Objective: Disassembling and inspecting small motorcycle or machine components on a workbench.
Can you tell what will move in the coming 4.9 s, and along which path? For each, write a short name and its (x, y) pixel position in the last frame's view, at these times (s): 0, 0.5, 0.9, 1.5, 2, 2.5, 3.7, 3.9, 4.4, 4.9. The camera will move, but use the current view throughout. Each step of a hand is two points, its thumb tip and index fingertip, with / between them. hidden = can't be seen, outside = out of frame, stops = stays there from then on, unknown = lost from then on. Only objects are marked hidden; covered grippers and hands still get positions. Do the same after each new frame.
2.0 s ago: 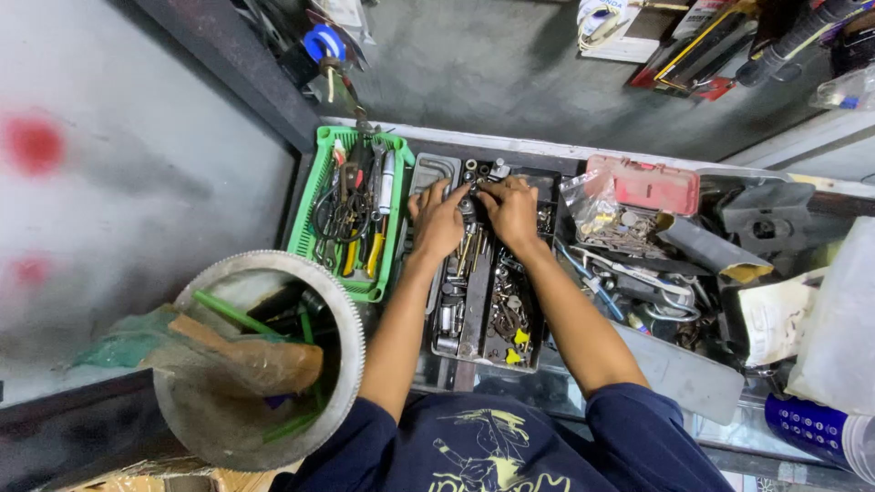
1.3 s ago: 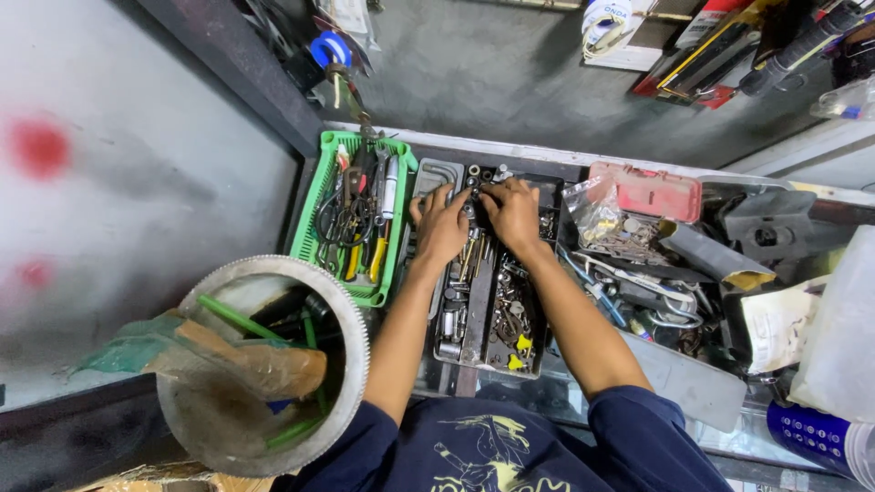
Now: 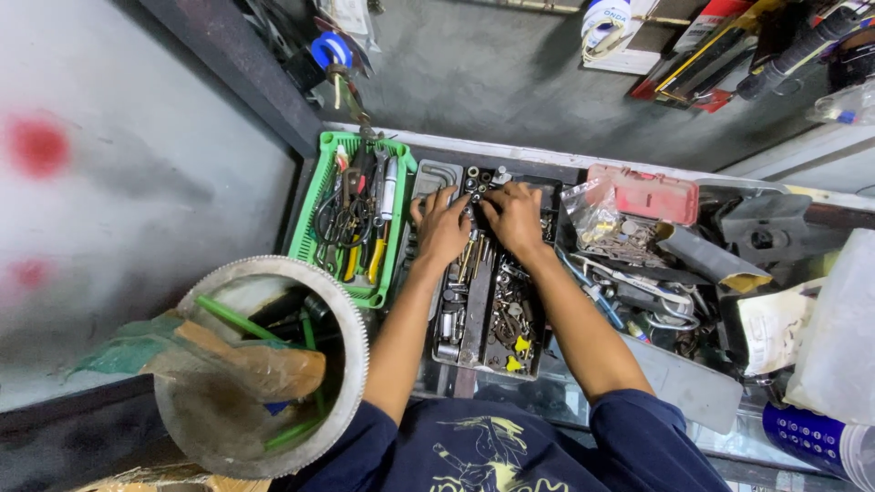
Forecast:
small cream-coloured cylindrical piece: hidden hidden hidden hidden hidden hidden (517, 294) (513, 300) (439, 339) (284, 436)
left hand: (467, 217)/(467, 195) (462, 218)/(471, 195) (464, 219)/(469, 196) (478, 220)/(476, 198) (505, 240)/(506, 223) (508, 247)/(509, 231) (507, 297)/(515, 281) (500, 301)/(509, 288) (435, 356)/(428, 335) (279, 459)/(254, 449)
right hand: (483, 204)/(486, 195) (480, 205)/(485, 197) (479, 205)/(482, 196) (511, 206)/(513, 194) (534, 237)/(536, 223) (540, 233)/(535, 226) (529, 305)/(528, 287) (523, 307)/(525, 292) (455, 333)/(447, 314) (310, 419)/(290, 409)

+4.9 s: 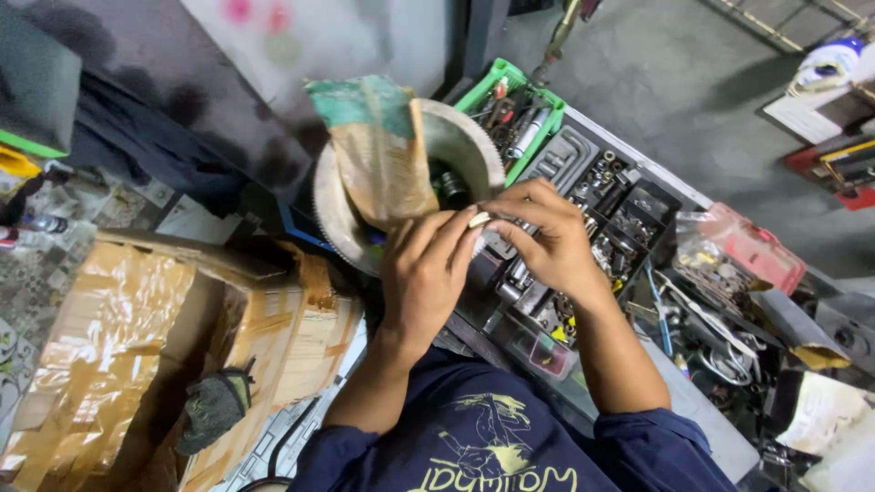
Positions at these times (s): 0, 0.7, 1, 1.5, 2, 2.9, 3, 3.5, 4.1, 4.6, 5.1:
small shiny silver nut: hidden hidden hidden hidden hidden hidden hidden hidden (714, 252) (720, 278) (719, 291)
left hand: (473, 230)/(471, 206) (464, 223)/(452, 198) (535, 227)/(528, 196) (686, 277)/(697, 247) (666, 267)/(683, 238) (632, 259)/(641, 235) (632, 258)/(639, 235) (640, 247)/(641, 232) (706, 248)/(720, 237) (712, 272)/(728, 260) (716, 288)/(733, 273)
right hand: (491, 225)/(487, 205) (475, 223)/(472, 192) (540, 227)/(549, 191) (683, 285)/(717, 259) (693, 292)/(720, 271) (658, 237)/(662, 238) (659, 237)/(660, 239) (660, 235)/(668, 232) (702, 262)/(719, 254) (711, 286)/(736, 274) (704, 301)/(721, 291)

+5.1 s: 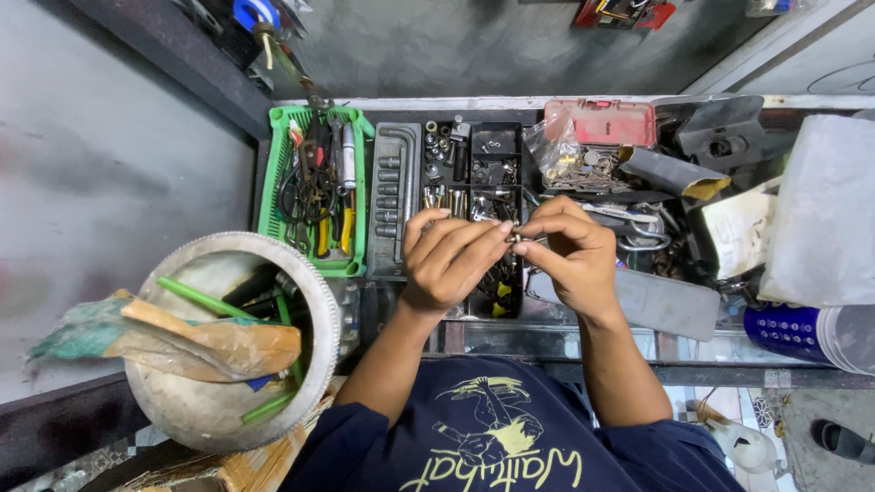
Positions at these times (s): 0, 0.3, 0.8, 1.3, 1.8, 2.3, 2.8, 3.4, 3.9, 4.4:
small shiny silver nut: (515, 238) (510, 251) (507, 238) (510, 137) hidden hidden hidden hidden hidden hidden
left hand: (510, 239)/(506, 224) (506, 249)/(506, 236) (495, 237)/(499, 224) (490, 169)/(488, 152) (475, 160)/(478, 150) (465, 155)/(471, 148) (465, 162)/(471, 152) (476, 157)/(477, 140) (477, 153)/(478, 140) (472, 159)/(472, 149)
right hand: (516, 249)/(521, 232) (511, 259)/(522, 244) (506, 244)/(513, 225) (514, 142)/(516, 130) (502, 131)/(504, 124) (486, 154)/(490, 148) (479, 173)/(477, 166) (489, 149)/(489, 145) (495, 156)/(495, 147) (487, 159)/(482, 150)

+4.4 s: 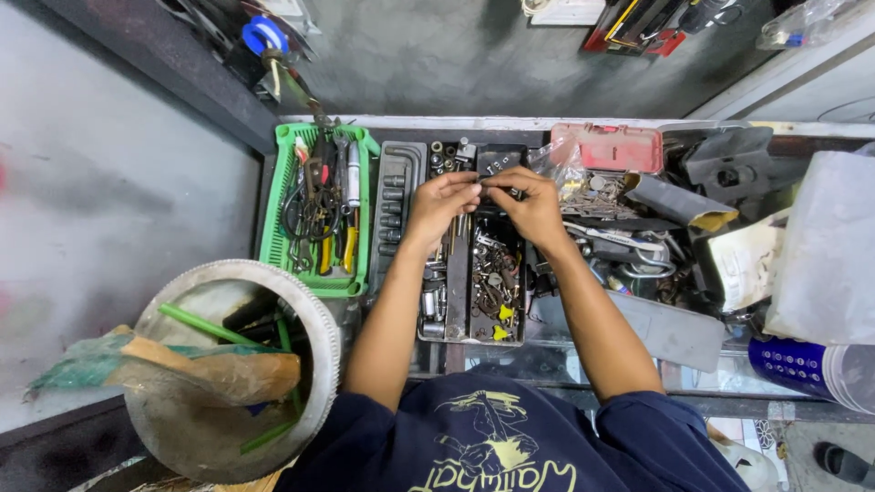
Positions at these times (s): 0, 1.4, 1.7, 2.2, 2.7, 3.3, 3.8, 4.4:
small metal bolt with washer: hidden hidden hidden hidden hidden hidden (483, 194) (496, 213)
left hand: (476, 188)/(476, 177) (468, 218)/(471, 208) (467, 225)/(470, 217) (469, 210)/(470, 203) (469, 201)/(471, 192) (469, 201)/(470, 193) (474, 205)/(472, 189) (488, 221)/(489, 206)
right hand: (491, 190)/(487, 181) (499, 233)/(496, 225) (501, 233)/(499, 221) (490, 201)/(492, 194) (490, 202)/(483, 190) (491, 203)/(483, 195) (490, 195)/(488, 183) (505, 219)/(505, 199)

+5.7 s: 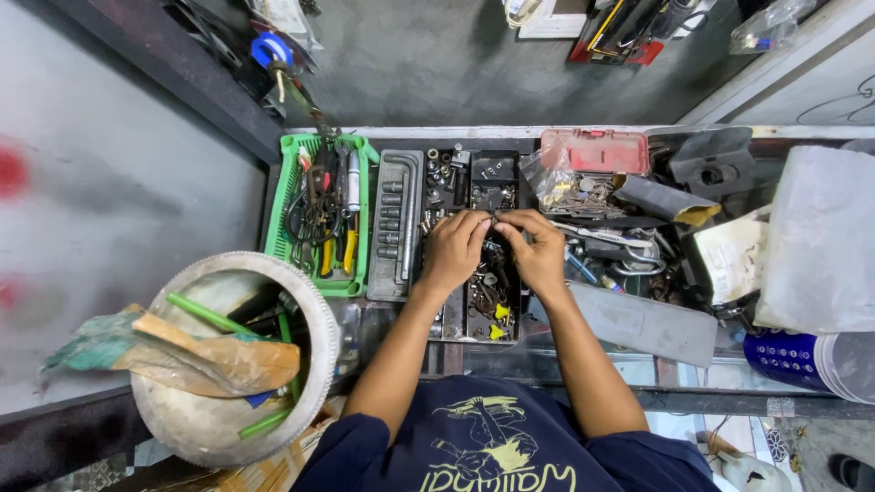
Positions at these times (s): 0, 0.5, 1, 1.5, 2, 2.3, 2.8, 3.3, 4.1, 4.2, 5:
small flat black piece: hidden hidden hidden hidden hidden (552, 275) (556, 282) (561, 279) (461, 308) (450, 318) (464, 316)
left hand: (486, 221)/(486, 217) (482, 212)/(483, 206) (477, 210)/(480, 195) (493, 237)/(493, 224) (515, 287)/(533, 279) (518, 283)/(535, 278) (539, 275)/(542, 270) (548, 285)/(547, 275) (442, 317)/(445, 306) (437, 318)/(438, 306) (452, 331)/(452, 318)
right hand: (499, 227)/(501, 216) (497, 212)/(499, 202) (500, 172)/(504, 163) (509, 212)/(511, 202) (550, 298)/(553, 278) (552, 317)/(551, 291) (554, 294)/(555, 281) (575, 286)/(568, 277) (482, 313)/(481, 307) (470, 317)/(469, 308) (480, 326)/(481, 304)

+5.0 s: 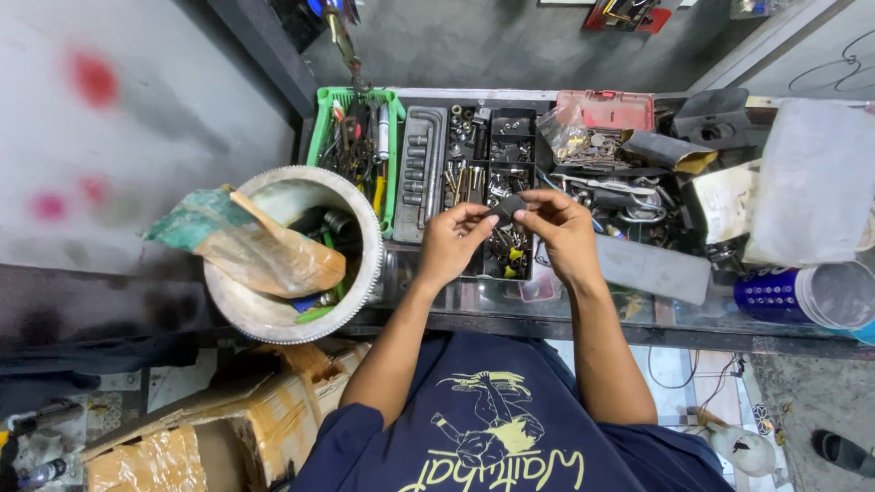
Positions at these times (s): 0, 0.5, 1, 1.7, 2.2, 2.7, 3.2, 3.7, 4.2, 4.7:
small flat black piece: (506, 209) (476, 225) hidden hidden hidden hidden hidden hidden hidden hidden
dark flat metal bracket plate: hidden (559, 211) (559, 211) hidden hidden (570, 205) (571, 201) (570, 190) (528, 210) (527, 232)
left hand: (494, 222)/(493, 215) (478, 237)/(467, 243) (472, 240)/(469, 236) (486, 242)/(484, 235) (497, 228)/(499, 217) (544, 218)/(561, 197) (551, 212)/(558, 194) (559, 200)/(556, 180) (517, 208)/(518, 200) (519, 237)/(520, 229)
right hand: (520, 215)/(521, 198) (485, 226)/(488, 216) (481, 229)/(480, 222) (547, 217)/(550, 211) (553, 224)/(574, 215) (554, 212)/(583, 200) (565, 200)/(584, 193) (598, 188)/(588, 190) (561, 208)/(529, 223) (537, 252)/(527, 256)

